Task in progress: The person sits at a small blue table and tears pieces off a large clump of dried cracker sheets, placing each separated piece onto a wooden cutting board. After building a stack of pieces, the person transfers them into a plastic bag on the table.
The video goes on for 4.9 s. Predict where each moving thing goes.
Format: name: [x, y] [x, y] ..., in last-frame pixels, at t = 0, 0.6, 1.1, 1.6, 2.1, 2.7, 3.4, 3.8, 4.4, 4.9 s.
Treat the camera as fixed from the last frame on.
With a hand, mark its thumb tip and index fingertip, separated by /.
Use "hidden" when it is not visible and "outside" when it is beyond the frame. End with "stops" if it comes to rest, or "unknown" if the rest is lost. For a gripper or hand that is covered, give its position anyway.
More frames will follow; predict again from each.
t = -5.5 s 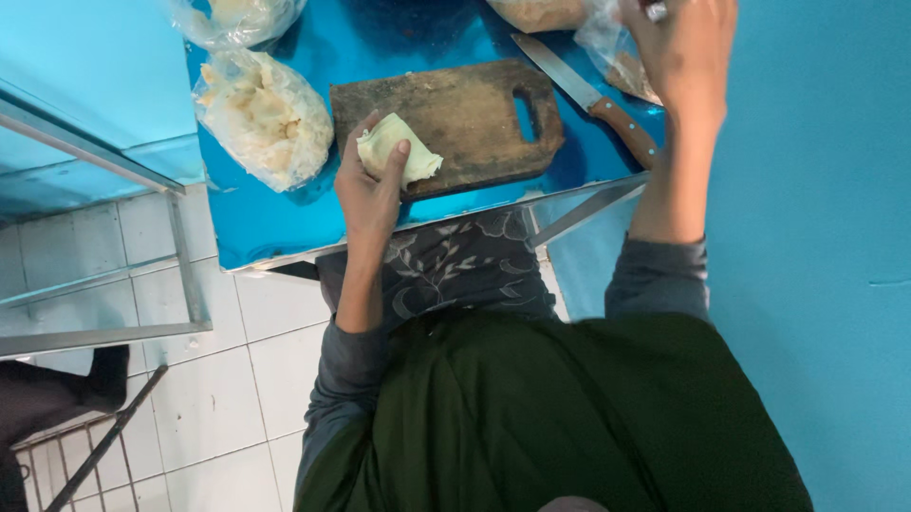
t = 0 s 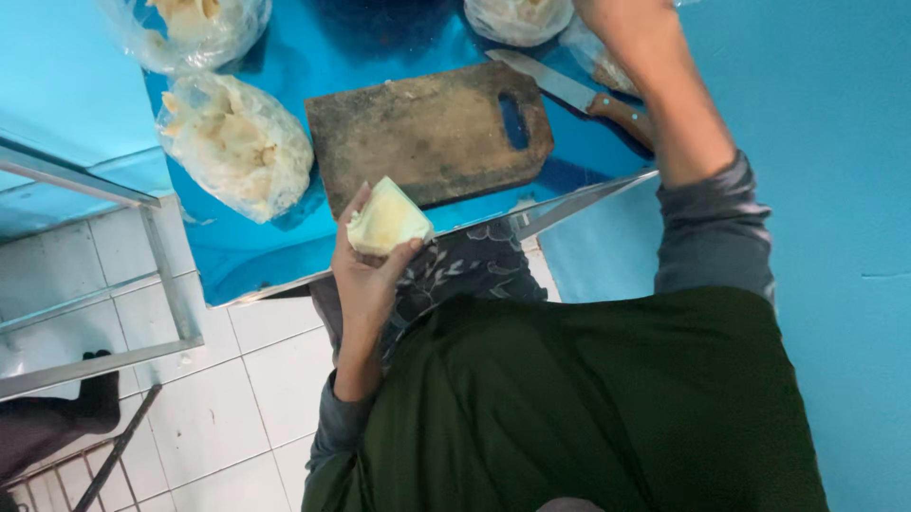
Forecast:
stack of pale yellow sheets: [389, 220] [395, 258] [384, 257] [409, 271] [395, 279] [399, 201] [431, 148] [373, 198] [375, 213] [285, 207]
left hand: [415, 240]/[365, 189] [419, 286]/[380, 228] [411, 285]/[371, 227] [425, 298]/[406, 243] [415, 305]/[387, 251] [382, 231]/[345, 181] [317, 237]/[317, 172] [361, 223]/[347, 195] [322, 255]/[329, 186] [240, 249]/[210, 165]

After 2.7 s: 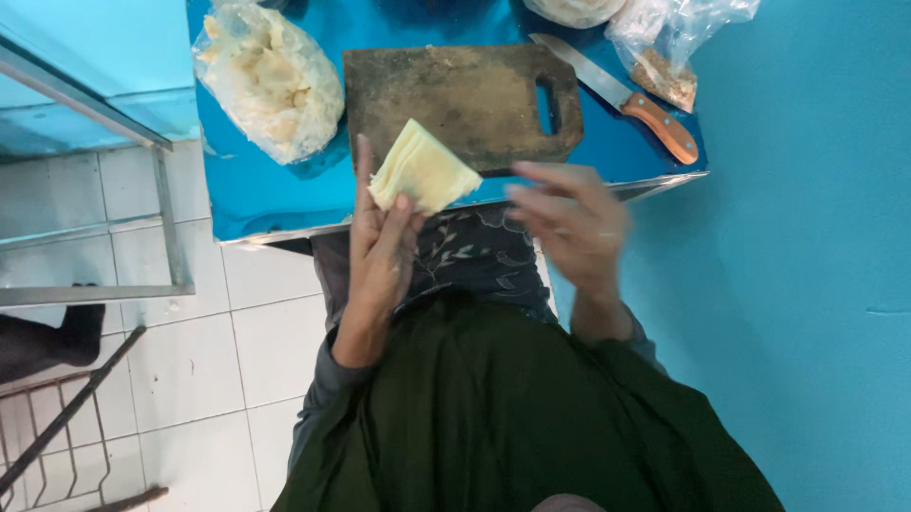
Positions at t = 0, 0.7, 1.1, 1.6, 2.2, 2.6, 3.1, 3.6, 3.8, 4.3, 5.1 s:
stack of pale yellow sheets: [423, 171] [462, 125] [399, 162] [399, 176] [316, 150] [299, 165] [363, 181] [430, 208] [433, 217] [506, 192] [443, 225]
left hand: [402, 197]/[372, 143] [341, 187]/[348, 126] [383, 185]/[373, 156] [342, 208]/[358, 142] [266, 183]/[247, 96] [340, 175]/[228, 137] [364, 200]/[303, 143] [388, 206]/[398, 147] [377, 215]/[405, 157] [411, 237]/[391, 175] [381, 258]/[423, 191]
right hand: [511, 217]/[515, 192] [481, 119]/[468, 114] [441, 161]/[420, 111] [420, 204]/[433, 148] [392, 239]/[399, 206] [361, 250]/[375, 202] [455, 219]/[478, 186] [502, 220]/[524, 160] [470, 239]/[501, 172] [493, 218]/[538, 175] [447, 263]/[473, 233]

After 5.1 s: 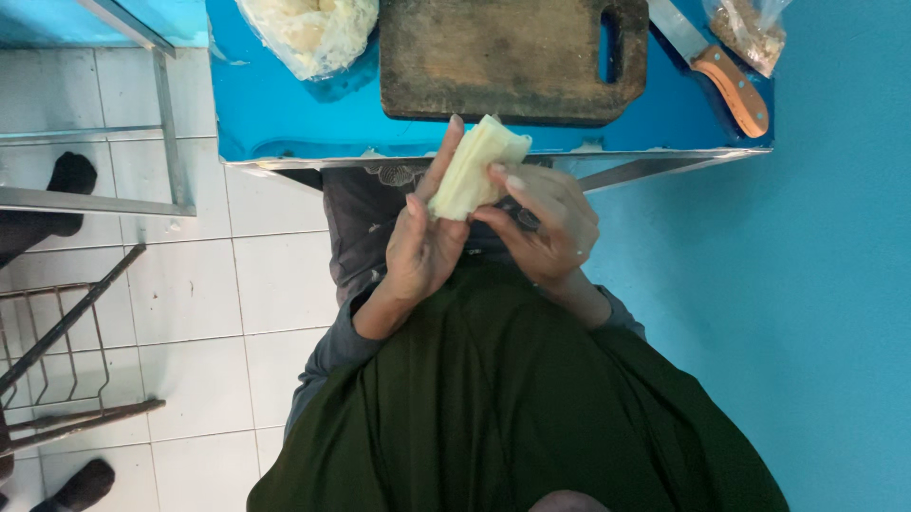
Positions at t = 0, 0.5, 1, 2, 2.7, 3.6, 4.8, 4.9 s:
stack of pale yellow sheets: [477, 168] [481, 161] [484, 160] [466, 157] [511, 136] [551, 141] [473, 73] [460, 76]
stack of pale yellow sheets: hidden hidden hidden hidden [448, 167] [303, 100] stops
left hand: [406, 196]/[456, 127] [414, 237]/[491, 167] [450, 184]/[436, 125] [447, 184]/[413, 130] [438, 175]/[417, 118] [292, 131]/[268, 78] [417, 79]/[407, 14] [415, 92]/[424, 36]
right hand: [474, 210]/[512, 181] [478, 230]/[520, 151] [513, 181]/[542, 120] [486, 181]/[513, 148] [537, 148]/[543, 108] [539, 156]/[607, 92] [506, 79]/[524, 60] [495, 80]/[511, 62]

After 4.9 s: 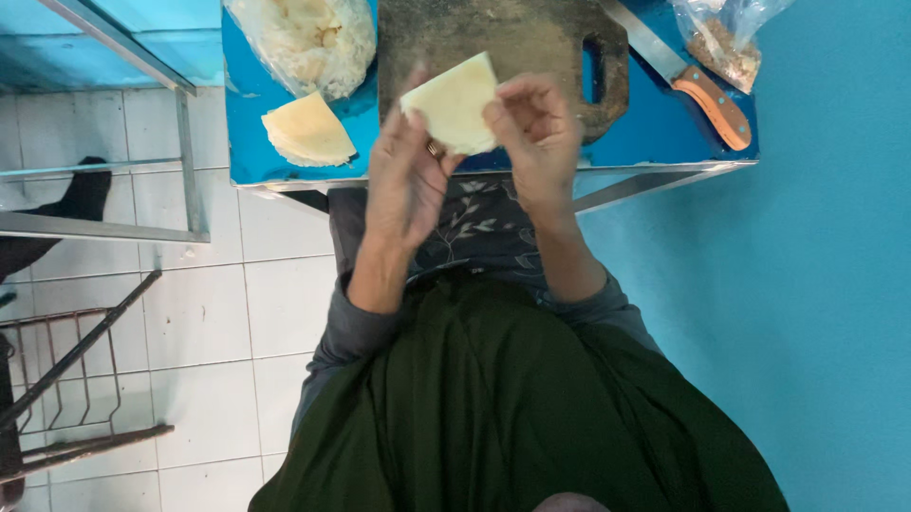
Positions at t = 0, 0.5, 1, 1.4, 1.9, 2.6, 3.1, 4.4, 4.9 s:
stack of pale yellow sheets: [454, 104] [437, 128] [452, 151] [453, 155] [453, 144] [458, 152] [466, 162] [457, 165] [454, 164]
left hand: [412, 119]/[420, 69] [408, 148]/[422, 113] [437, 174]/[420, 131] [463, 191]/[442, 154] [438, 169]/[442, 153] [465, 178]/[453, 152] [451, 175]/[455, 157] [445, 178]/[416, 163] [467, 191]/[455, 175]
right hand: [487, 106]/[502, 90] [445, 155]/[452, 129] [476, 157]/[490, 133] [476, 170]/[505, 136] [470, 167]/[512, 126] [480, 172]/[513, 124] [491, 170]/[522, 125] [488, 171]/[528, 131] [488, 184]/[530, 138]

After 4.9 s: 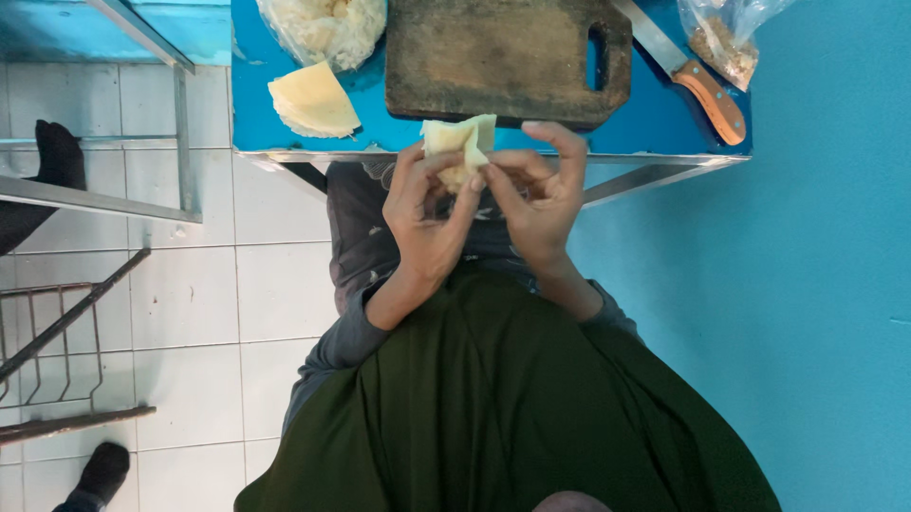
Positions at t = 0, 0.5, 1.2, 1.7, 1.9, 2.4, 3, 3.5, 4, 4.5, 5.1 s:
stack of pale yellow sheets: [457, 148] [444, 148] [411, 146] [418, 150] [415, 159] [370, 170] [277, 146] [261, 180] [313, 158] [328, 163] [336, 163]
single thin pale sheet: hidden [511, 146] [474, 26] [466, 46] [466, 46] [464, 49] [363, 87] [341, 109] [471, 55] [460, 44] [454, 31]
wooden cutting board: [507, 53] [507, 53] [507, 53] [518, 65] [514, 74] [505, 69] stops
left hand: [469, 175]/[458, 158] [442, 159]/[441, 146] [409, 159]/[394, 128] [412, 155]/[404, 121] [408, 165]/[398, 133] [361, 178]/[326, 143] [283, 164]/[202, 145] [265, 201]/[185, 192] [313, 175]/[252, 152] [330, 177]/[271, 152] [339, 178]/[280, 152]
right hand: [489, 170]/[533, 126] [544, 134]/[556, 100] [460, 69]/[453, 18] [581, 112]/[608, 72] [563, 130]/[587, 89] [462, 98]/[435, 61] [391, 69]/[367, 20] [364, 93]/[341, 46] [509, 73]/[509, 34] [463, 82]/[447, 68] [455, 68]/[438, 58]

